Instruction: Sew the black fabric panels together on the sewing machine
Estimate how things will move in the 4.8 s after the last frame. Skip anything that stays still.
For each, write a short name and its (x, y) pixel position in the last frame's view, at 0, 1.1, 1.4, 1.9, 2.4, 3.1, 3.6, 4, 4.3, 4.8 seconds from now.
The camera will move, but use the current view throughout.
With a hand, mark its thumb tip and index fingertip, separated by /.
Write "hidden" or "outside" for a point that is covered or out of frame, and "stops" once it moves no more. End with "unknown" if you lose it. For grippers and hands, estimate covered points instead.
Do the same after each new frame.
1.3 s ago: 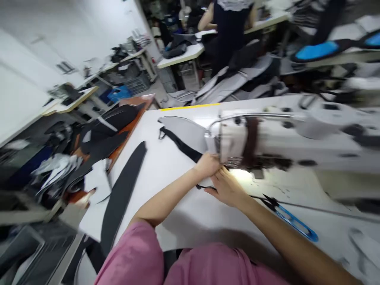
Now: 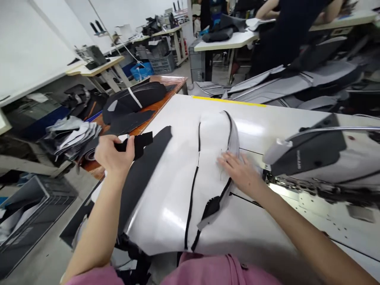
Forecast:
large black and grey fabric panel with white backing: (212, 170) (237, 172) (240, 174) (246, 176) (249, 173) (255, 176) (252, 176) (252, 174) (254, 171) (255, 167)
small black fabric piece with white backing: (134, 144) (255, 170) (259, 166) (262, 175) (263, 176) (272, 191) (273, 189) (273, 186) hidden hidden
left hand: (131, 139)/(121, 139) (254, 187)/(258, 184) (261, 176)/(256, 172) (262, 176)/(259, 172) (262, 175)/(258, 174) (260, 199)/(261, 201) (264, 205)/(268, 205) (265, 206)/(270, 205) (268, 200)/(274, 200) (263, 190)/(273, 189)
right hand: (235, 169)/(219, 163) (254, 206)/(250, 210) (268, 206)/(259, 205) (272, 207)/(266, 199) (276, 209)/(268, 196) (266, 224)/(261, 204) (268, 231)/(261, 209) (266, 230)/(260, 208) (264, 224)/(263, 204) (259, 221)/(267, 197)

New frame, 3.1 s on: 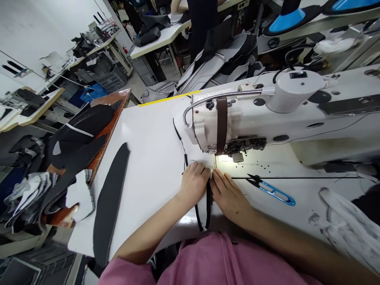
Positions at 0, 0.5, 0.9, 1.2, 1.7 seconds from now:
large black and grey fabric panel with white backing: (198, 158) (196, 159) (196, 158) (196, 154) (195, 151)
left hand: (204, 175)/(208, 176) (209, 178)/(214, 177) (210, 178)/(215, 176) (210, 173)/(216, 170) (206, 166)/(214, 162)
right hand: (215, 192)/(209, 178) (218, 196)/(210, 182) (217, 196)/(209, 181) (214, 192)/(210, 177) (209, 192)/(210, 171)

